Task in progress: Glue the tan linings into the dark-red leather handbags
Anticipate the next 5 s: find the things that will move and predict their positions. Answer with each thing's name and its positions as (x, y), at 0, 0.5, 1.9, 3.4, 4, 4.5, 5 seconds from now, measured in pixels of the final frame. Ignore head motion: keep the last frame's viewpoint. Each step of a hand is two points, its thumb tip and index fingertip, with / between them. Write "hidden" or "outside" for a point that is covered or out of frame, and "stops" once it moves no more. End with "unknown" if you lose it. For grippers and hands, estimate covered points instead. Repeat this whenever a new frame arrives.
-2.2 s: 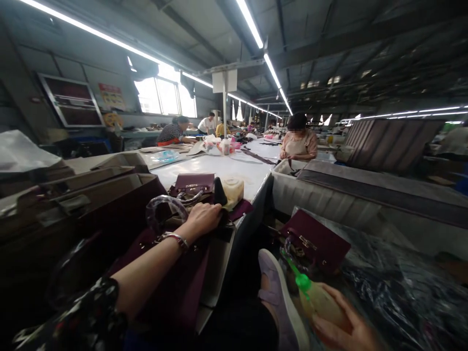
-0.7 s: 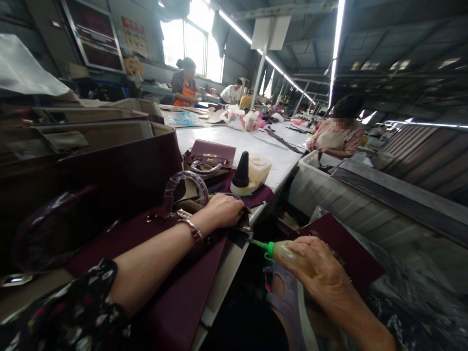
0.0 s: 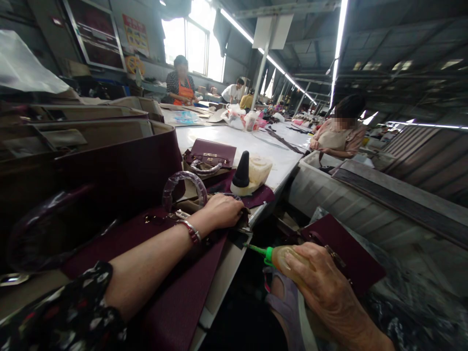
dark-red handbag with tan lining: (179, 275) (179, 274) (180, 274) (175, 270) (195, 234) (190, 235) (186, 235)
glue bottle with green nozzle: (288, 261) (286, 269) (293, 281) (276, 321) (288, 285) (276, 282) (273, 280)
left hand: (238, 213)/(237, 215) (239, 212)/(237, 213) (240, 209)/(237, 210) (240, 207)/(236, 209) (243, 181)/(241, 181) (238, 186)/(237, 191) (235, 189)/(232, 194)
right hand: (298, 266)/(284, 259) (289, 275)/(283, 262) (292, 284)/(290, 271) (279, 329)/(271, 307) (286, 296)/(286, 274) (277, 290)/(274, 272) (274, 287)/(272, 269)

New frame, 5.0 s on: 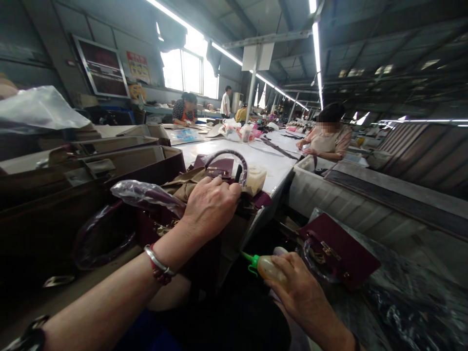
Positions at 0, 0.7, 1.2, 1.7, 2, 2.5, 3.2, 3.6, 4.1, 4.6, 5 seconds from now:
dark-red handbag with tan lining: (197, 232) (201, 229) (199, 237) (197, 237) (194, 238) (190, 249) (195, 243) (198, 241) stops
glue bottle with green nozzle: (271, 269) (268, 269) (262, 268) (260, 269) (259, 276) (263, 268) (267, 253) (265, 254) (262, 263) (265, 255) (261, 268)
left hand: (232, 194)/(230, 199) (229, 197)/(224, 199) (223, 211)/(219, 211) (221, 217)/(219, 214) (218, 224)/(215, 218) (209, 238)/(206, 231) (208, 241)/(206, 235) (207, 241)/(205, 233) (209, 241)/(206, 234) (209, 245)/(204, 236) (210, 241)/(207, 238)
right hand: (272, 276)/(268, 260) (269, 279)/(267, 265) (261, 275)/(261, 262) (259, 279)/(260, 266) (258, 284)/(258, 270) (261, 277)/(262, 265) (265, 262)/(267, 250) (263, 261)/(264, 249) (261, 273)/(263, 258) (262, 262)/(264, 249) (259, 278)/(261, 263)

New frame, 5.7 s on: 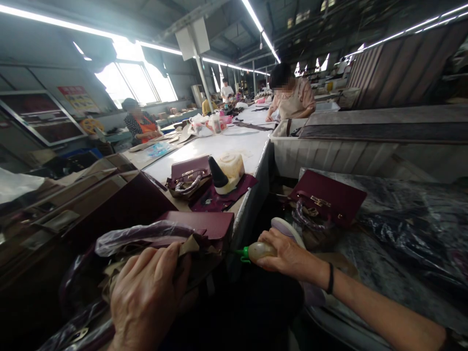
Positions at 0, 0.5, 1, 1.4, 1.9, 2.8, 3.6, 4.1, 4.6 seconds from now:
glue bottle with green nozzle: (260, 253) (258, 234) (259, 240) (262, 252) (260, 261) (261, 257) (259, 259) (256, 291) (257, 321)
left hand: (185, 250)/(182, 249) (185, 257)/(178, 250) (185, 254)/(180, 250) (186, 254)/(182, 250) (184, 260)/(183, 252) (182, 260)/(184, 255) (182, 259)/(186, 252) (184, 261)/(186, 258) (184, 262)/(185, 260)
right hand: (262, 261)/(260, 250) (258, 241)/(258, 232) (257, 247)/(258, 238) (260, 258)/(262, 250) (259, 267)/(259, 257) (260, 268)/(260, 258) (259, 272)/(257, 261) (252, 308)/(247, 288) (256, 336)/(242, 303)

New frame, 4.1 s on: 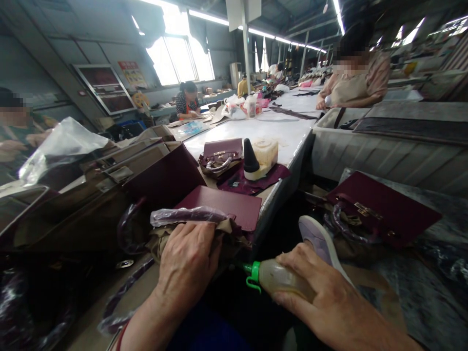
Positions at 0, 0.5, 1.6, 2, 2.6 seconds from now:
glue bottle with green nozzle: (282, 281) (283, 309) (282, 289) (281, 252) (274, 291)
right hand: (276, 295)/(272, 275) (278, 322)/(268, 288) (279, 297)/(274, 275) (282, 260)/(281, 250) (267, 300)/(269, 288)

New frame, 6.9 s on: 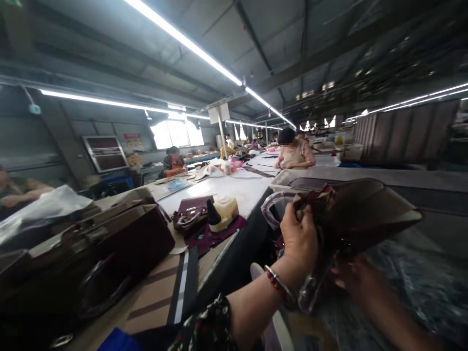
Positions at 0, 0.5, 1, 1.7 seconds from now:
dark-red handbag with tan lining: (351, 226) (307, 213) (296, 210) (370, 198)
left hand: (307, 207)/(309, 209) (281, 207)/(283, 212) (273, 198)/(275, 196) (348, 185)/(342, 190)

